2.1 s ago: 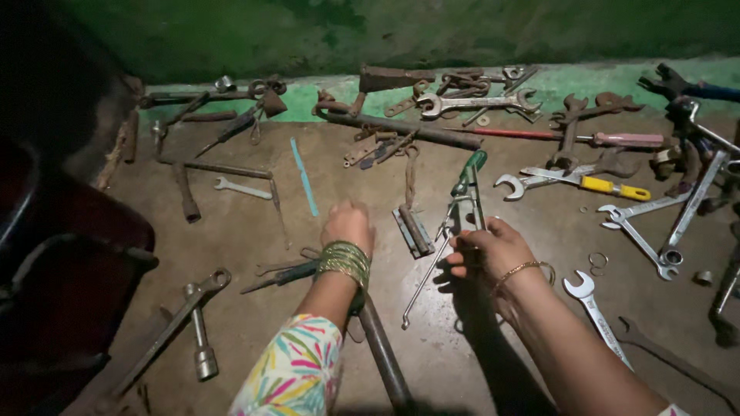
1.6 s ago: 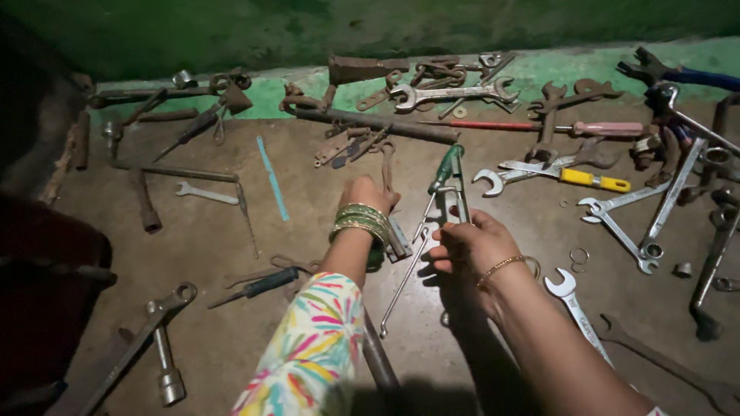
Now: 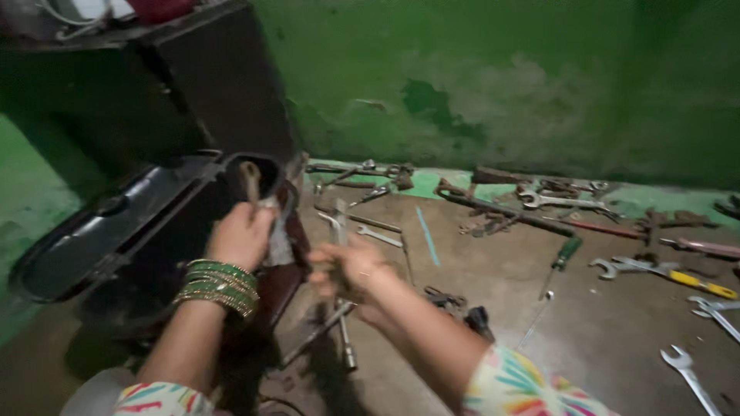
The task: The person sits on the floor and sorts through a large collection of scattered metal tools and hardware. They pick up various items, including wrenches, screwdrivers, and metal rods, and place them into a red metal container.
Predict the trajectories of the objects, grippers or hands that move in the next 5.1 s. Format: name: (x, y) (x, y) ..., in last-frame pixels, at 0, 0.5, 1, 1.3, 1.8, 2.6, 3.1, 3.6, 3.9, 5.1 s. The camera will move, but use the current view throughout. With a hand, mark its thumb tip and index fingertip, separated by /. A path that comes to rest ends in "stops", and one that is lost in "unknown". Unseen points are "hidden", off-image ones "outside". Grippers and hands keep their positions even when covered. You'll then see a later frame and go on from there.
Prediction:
curved rusty metal piece: outside outside outside outside outside outside outside outside outside (726, 247)
left hand: (266, 209)/(256, 217) (181, 246)/(178, 251) (377, 273)/(386, 267) (524, 324)/(523, 320) (594, 336)/(593, 330) outside outside outside outside (706, 257)/(709, 252)
right hand: (332, 247)/(330, 245) (175, 226)/(228, 218) (384, 265)/(380, 256) (571, 312)/(559, 302) (661, 310)/(654, 303) outside outside outside outside outside

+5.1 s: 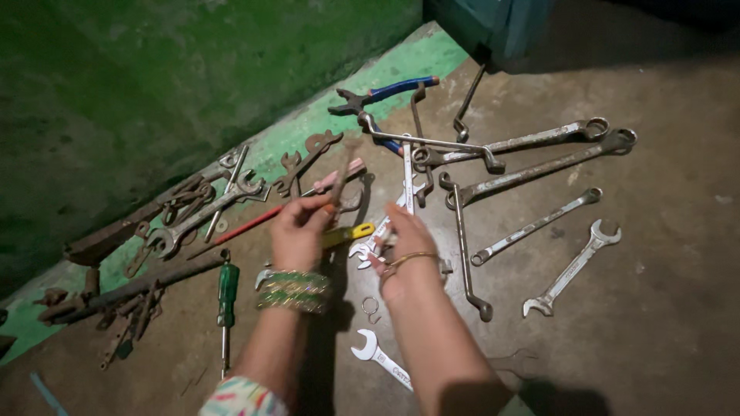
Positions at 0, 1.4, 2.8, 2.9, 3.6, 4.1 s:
yellow-handled scraper: (336, 237) (336, 237) (290, 262) (286, 270) outside hidden
small metal pipe fitting: hidden (347, 263) (380, 251) (380, 250) outside outside
curved rusty metal piece: (341, 180) (375, 222) (410, 214) (408, 214) (103, 388) outside
left hand: (328, 209)/(328, 200) (328, 227)/(321, 214) (299, 271)/(292, 262) (294, 276)/(285, 269) outside outside
right hand: (389, 204)/(391, 203) (341, 221)/(334, 226) (381, 217)/(362, 230) (379, 218)/(361, 232) outside unknown

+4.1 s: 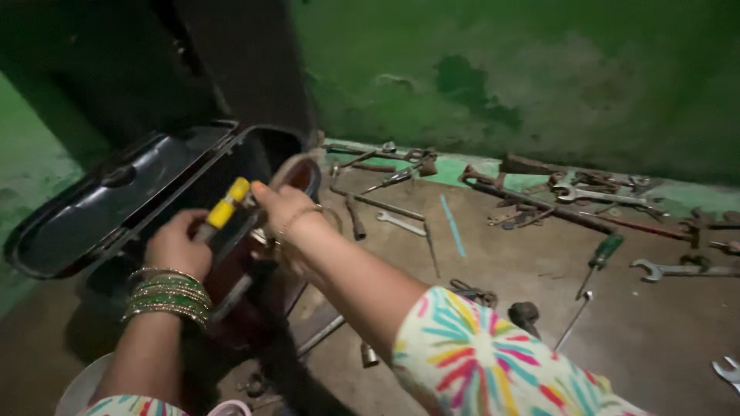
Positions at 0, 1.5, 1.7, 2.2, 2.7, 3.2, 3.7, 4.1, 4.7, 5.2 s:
long dark metal pipe: (541, 208) (541, 208) (541, 208) (541, 208) (541, 208) (535, 202) (541, 245) (539, 260) (538, 261) (545, 268)
bunch of small rusty hardware pieces: (518, 217) (518, 217) (518, 217) (518, 217) (518, 217) (518, 217) (518, 259) (518, 273) (516, 281) (516, 281)
green-handled screwdriver: (599, 260) (599, 260) (599, 260) (599, 260) hidden hidden hidden (596, 319) (601, 316) (605, 314)
left hand: (207, 232)/(203, 213) (313, 254)/(288, 212) (414, 294)/(403, 262) (556, 317)/(545, 287) (563, 311)/(513, 253) (560, 304)/(509, 241) (508, 272)/(463, 248) (503, 291)/(472, 265) (504, 297)/(477, 270) (500, 297)/(477, 272)
right hand: (257, 185)/(257, 200) (460, 333)/(434, 286) (575, 332)/(546, 285) (680, 301)/(670, 276) (620, 267)/(607, 243) (571, 227)/(570, 213) (581, 257)/(568, 245) (575, 277)/(565, 262) (568, 298)/(559, 293) (552, 299)/(544, 293)

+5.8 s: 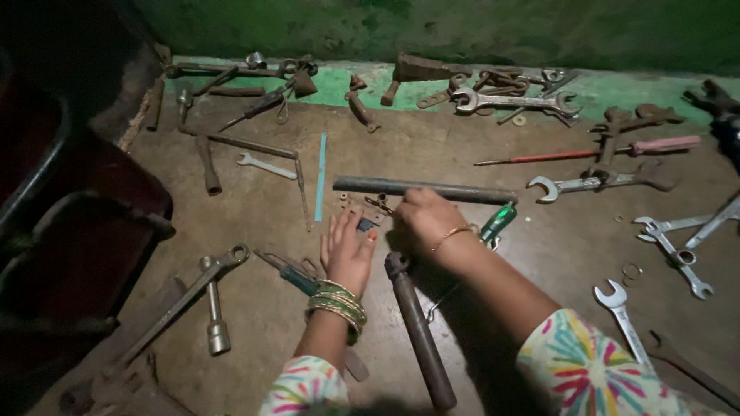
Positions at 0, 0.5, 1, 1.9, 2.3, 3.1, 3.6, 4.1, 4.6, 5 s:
bunch of small rusty hardware pieces: (375, 210) (375, 210) (375, 210) (375, 210) (375, 210) (371, 213) (371, 219) (342, 282) (343, 281) (352, 300)
left hand: (374, 235)/(358, 210) (344, 303)/(351, 290) outside/(115, 415) outside outside/(118, 394) (345, 289)/(350, 284) (317, 262)/(330, 254) (334, 275)/(344, 260) (313, 263)/(345, 258) (339, 271)/(361, 271)
right hand: (400, 234)/(405, 224) (337, 289)/(342, 282) (130, 400)/(131, 390) outside (158, 389)/(142, 373) (403, 223)/(409, 213) (363, 253)/(366, 246) (447, 235)/(439, 222) (378, 270)/(372, 265) (447, 236)/(420, 199)

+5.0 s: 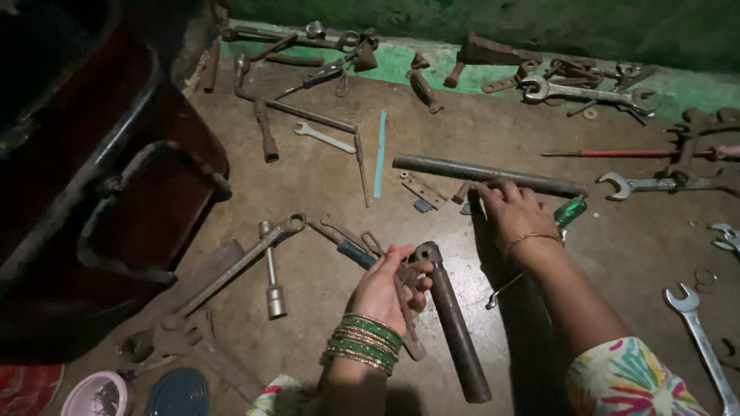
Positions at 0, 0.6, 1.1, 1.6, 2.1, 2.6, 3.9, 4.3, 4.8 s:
bunch of small rusty hardware pieces: (409, 277) (402, 268) (400, 263) (395, 263) (395, 262) (391, 265) (380, 260) (375, 260) (373, 256)
left hand: (390, 248)/(411, 251) (368, 237)/(396, 242) (367, 235)/(400, 237) (374, 244)/(389, 237) (370, 241)/(387, 236) (368, 243)/(386, 241) (356, 238)/(374, 238) (352, 241)/(370, 235) (336, 237)/(366, 230)
right hand: (502, 223)/(476, 183) (495, 213)/(484, 185) (447, 224)/(441, 214) (456, 228)/(448, 218) (424, 234)/(430, 224) (457, 227)/(443, 209) (436, 211)/(442, 197) (425, 209)/(442, 191) (407, 220)/(409, 218)

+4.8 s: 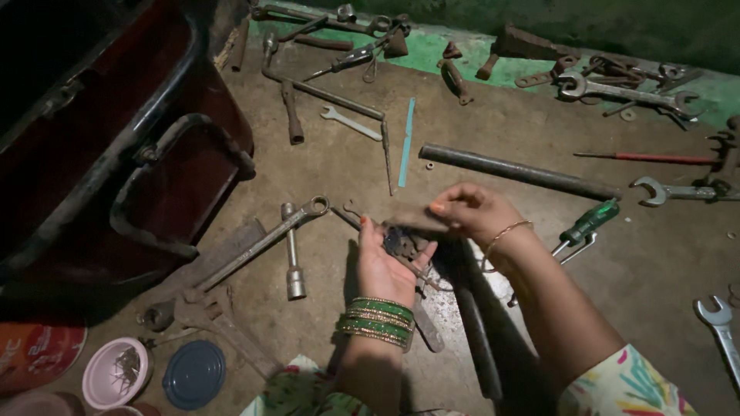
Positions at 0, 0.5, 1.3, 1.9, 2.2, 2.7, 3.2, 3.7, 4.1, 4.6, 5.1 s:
bunch of small rusty hardware pieces: (406, 243) (399, 241) (377, 238) outside hidden hidden hidden hidden hidden hidden hidden
light blue hacksaw blade: (407, 142) (407, 142) (407, 142) (407, 142) (407, 142) (407, 142) (407, 142) (397, 133) (367, 84) outside hidden
left hand: (365, 221)/(395, 216) (363, 224)/(388, 220) (335, 224)/(359, 218) outside outside (156, 106)/(239, 115) (345, 210)/(365, 206) (347, 198)/(367, 195) (254, 147)/(233, 119) outside (54, 139)/outside
right hand: (437, 209)/(439, 208) (433, 189)/(420, 166) (474, 239)/(484, 222) (33, 34)/(50, 15) (92, 45)/outside (364, 126)/(357, 134) (430, 192)/(435, 194) (407, 172)/(421, 173) (385, 142)/(391, 124) (34, 26)/outside (295, 201)/(291, 161)

